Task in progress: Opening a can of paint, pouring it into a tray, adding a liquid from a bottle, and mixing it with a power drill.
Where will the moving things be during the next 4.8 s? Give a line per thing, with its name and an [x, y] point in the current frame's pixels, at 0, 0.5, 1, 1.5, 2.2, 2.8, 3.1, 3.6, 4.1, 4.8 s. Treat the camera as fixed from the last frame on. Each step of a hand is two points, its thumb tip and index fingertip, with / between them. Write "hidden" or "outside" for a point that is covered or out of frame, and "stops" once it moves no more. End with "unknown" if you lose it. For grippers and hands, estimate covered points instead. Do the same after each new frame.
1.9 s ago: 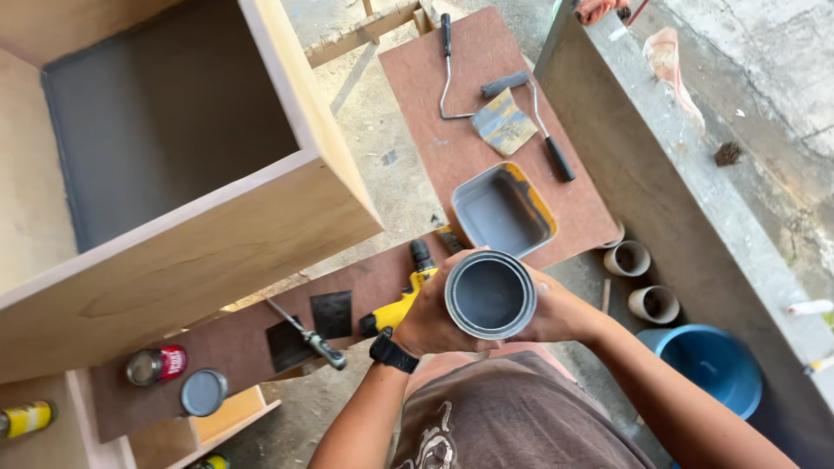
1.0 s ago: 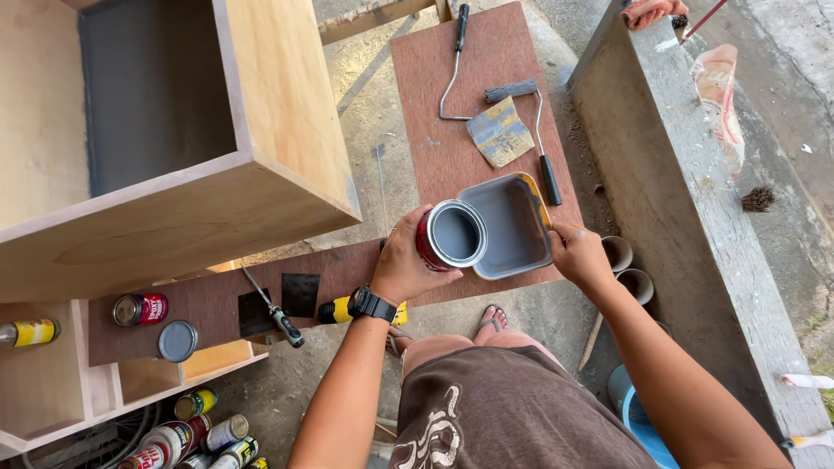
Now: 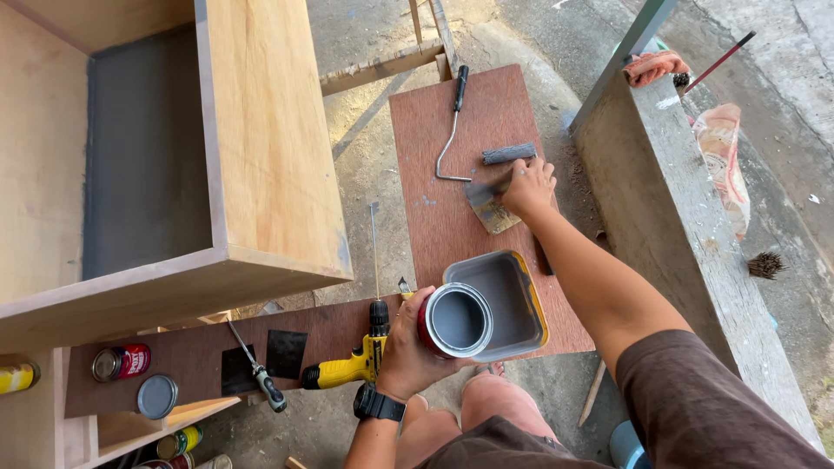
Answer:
red and blue can of gray paint: [455, 320] [456, 308] [463, 305] [463, 303] [464, 302] [461, 301] [463, 302] [471, 307] [480, 303] [480, 298]
paint-stained flat metal scraper: [495, 205] [570, 257] [594, 325] [593, 323] [601, 326] [588, 321] [591, 318] [583, 324] [579, 324] [563, 321]
left hand: [475, 357]/[431, 290] [463, 352]/[435, 280] [463, 348]/[446, 275] [458, 348]/[447, 274] [456, 344]/[447, 271] [455, 343]/[446, 270] [457, 344]/[449, 270] [458, 348]/[465, 270] [463, 342]/[475, 267] [462, 337]/[474, 264]
right hand: [494, 197]/[517, 174] [569, 243]/[568, 235] [584, 306]/[585, 299] [584, 307]/[582, 300] [595, 298]/[593, 291] [588, 300]/[581, 295] [591, 300]/[584, 293] [580, 302]/[574, 295] [565, 293]/[556, 286] [549, 287]/[536, 281]

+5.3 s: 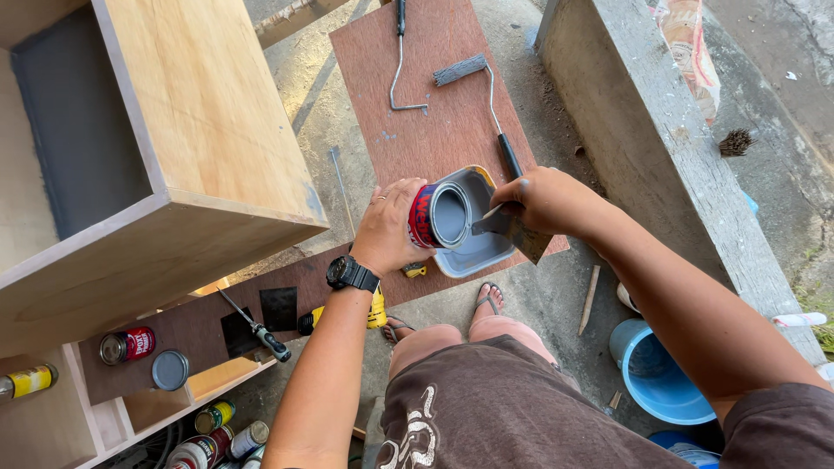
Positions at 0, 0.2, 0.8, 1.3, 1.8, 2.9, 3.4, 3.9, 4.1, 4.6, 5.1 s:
paint-stained flat metal scraper: [513, 228] [519, 225] [506, 208] [504, 209] [507, 221] [505, 215] [508, 232] [509, 226] [507, 229] [477, 234] [477, 239]
left hand: [431, 255]/[426, 183] [429, 255]/[421, 184] [427, 258]/[420, 186] [426, 258]/[421, 187] [427, 255]/[424, 184] [428, 254]/[419, 182] [427, 251]/[419, 181] [431, 248]/[410, 182] [433, 247]/[408, 183] [440, 248]/[405, 186] [437, 259]/[406, 197]
right hand: [505, 209]/[489, 208] [516, 205]/[494, 207] [515, 186]/[502, 190] [502, 186]/[490, 193] [501, 201]/[489, 207] [507, 191]/[492, 189] [506, 211]/[487, 211] [512, 208]/[489, 204] [506, 214]/[491, 214] [504, 245]/[489, 235] [501, 246]/[485, 234]

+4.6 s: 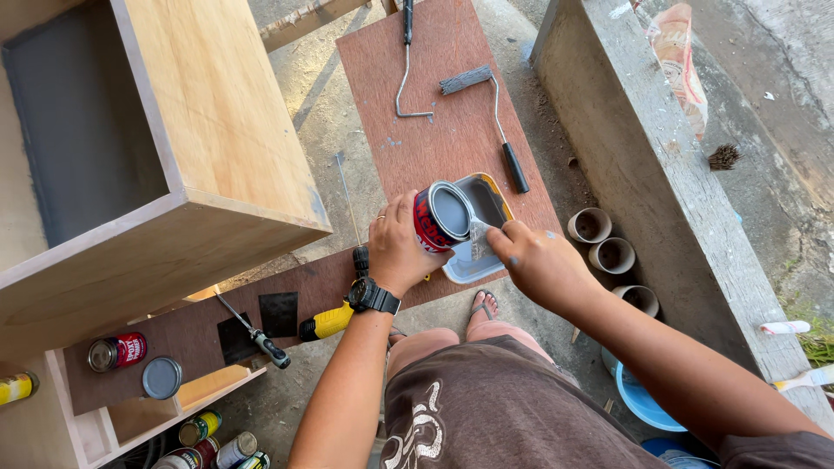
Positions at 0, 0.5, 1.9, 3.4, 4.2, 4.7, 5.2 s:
paint-stained flat metal scraper: [486, 240] [485, 244] [508, 236] [512, 223] [517, 230] [500, 233] [487, 238]
right hand: [513, 250]/[498, 241] [509, 252]/[493, 239] [514, 218]/[505, 216] [515, 206]/[504, 204] [522, 212]/[507, 212] [514, 231]/[499, 218] [513, 248]/[492, 235]

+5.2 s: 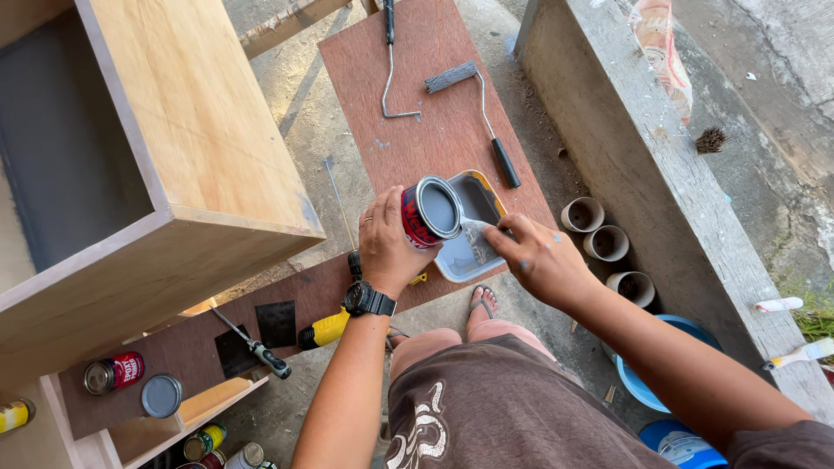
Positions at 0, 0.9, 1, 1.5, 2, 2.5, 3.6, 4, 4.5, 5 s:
red and blue can of gray paint: [430, 212] [435, 219] [435, 218] [440, 223] [436, 226] [399, 232] [379, 247] [367, 276] [337, 303] [255, 381]
paint-stained flat metal scraper: [482, 237] [497, 238] [497, 238] [494, 231] [492, 222] [498, 228] [489, 177] [459, 121] [445, 144] [452, 141]
left hand: [437, 245]/[403, 186] [439, 249]/[406, 193] [439, 248]/[406, 193] [441, 253]/[410, 196] [441, 257]/[406, 201] [428, 265]/[365, 208] [413, 278]/[374, 233] [400, 303]/[357, 258] [371, 323]/[331, 285] [300, 391]/[240, 369]
right hand: [509, 245]/[488, 234] [509, 222]/[511, 226] [510, 223]/[515, 227] [505, 215]/[506, 219] [507, 207]/[509, 211] [507, 218]/[504, 216] [509, 160]/[502, 154] [486, 119]/[468, 111] [452, 125]/[454, 105] [358, 297]/[347, 291]

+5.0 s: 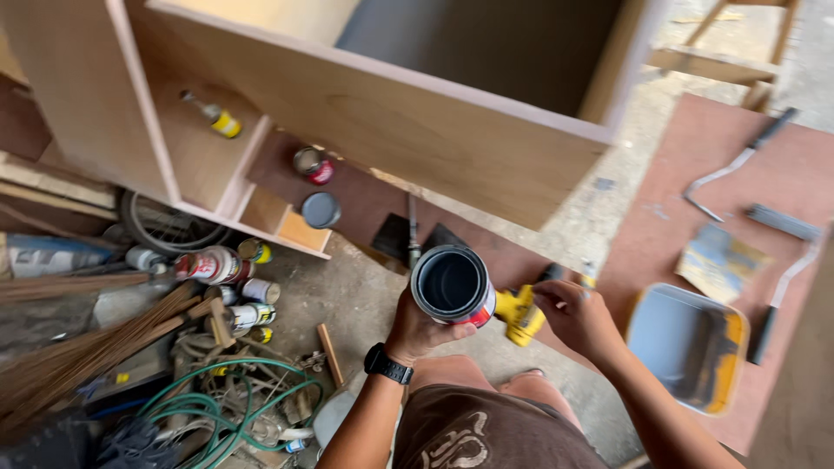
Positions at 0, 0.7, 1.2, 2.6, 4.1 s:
red and blue can of gray paint: [452, 287] [242, 266] [245, 263] [333, 209] [318, 212]
round metal paint can lid: [321, 210] [321, 210] [323, 215] [289, 192] [307, 206]
left hand: [477, 329]/[447, 267] [261, 290]/[232, 255] [263, 286]/[235, 250] [338, 238]/[319, 189] [297, 197]/[307, 209]
right hand: [541, 301]/[537, 288] [333, 246]/[332, 244] [333, 241]/[336, 239] [316, 218]/[323, 225] [319, 241]/[318, 177]

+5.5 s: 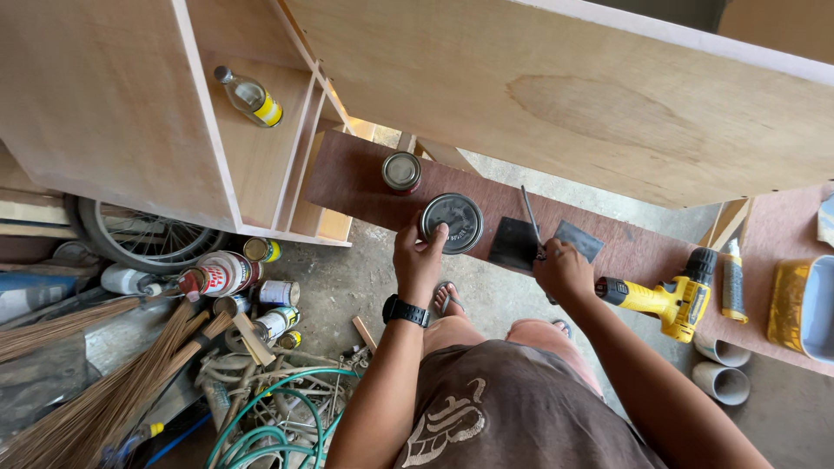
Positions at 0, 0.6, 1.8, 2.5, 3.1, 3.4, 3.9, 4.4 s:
long screwdriver with black and green handle: [540, 248] [499, 181] [486, 176] [490, 248] [485, 218] [462, 233] [469, 161] [467, 180]
left hand: [442, 226]/[419, 211] [441, 221]/[420, 206] [444, 221]/[422, 207] [443, 220]/[421, 207] [465, 268]/[419, 213] [464, 251]/[423, 206] [449, 231]/[424, 205] [428, 219]/[432, 212]
right hand: [534, 260]/[549, 253] [480, 200]/[483, 180] [467, 196]/[463, 177] [471, 254]/[470, 247] [464, 231]/[460, 214] [448, 247]/[435, 231] [450, 180]/[444, 160] [457, 195]/[449, 180]

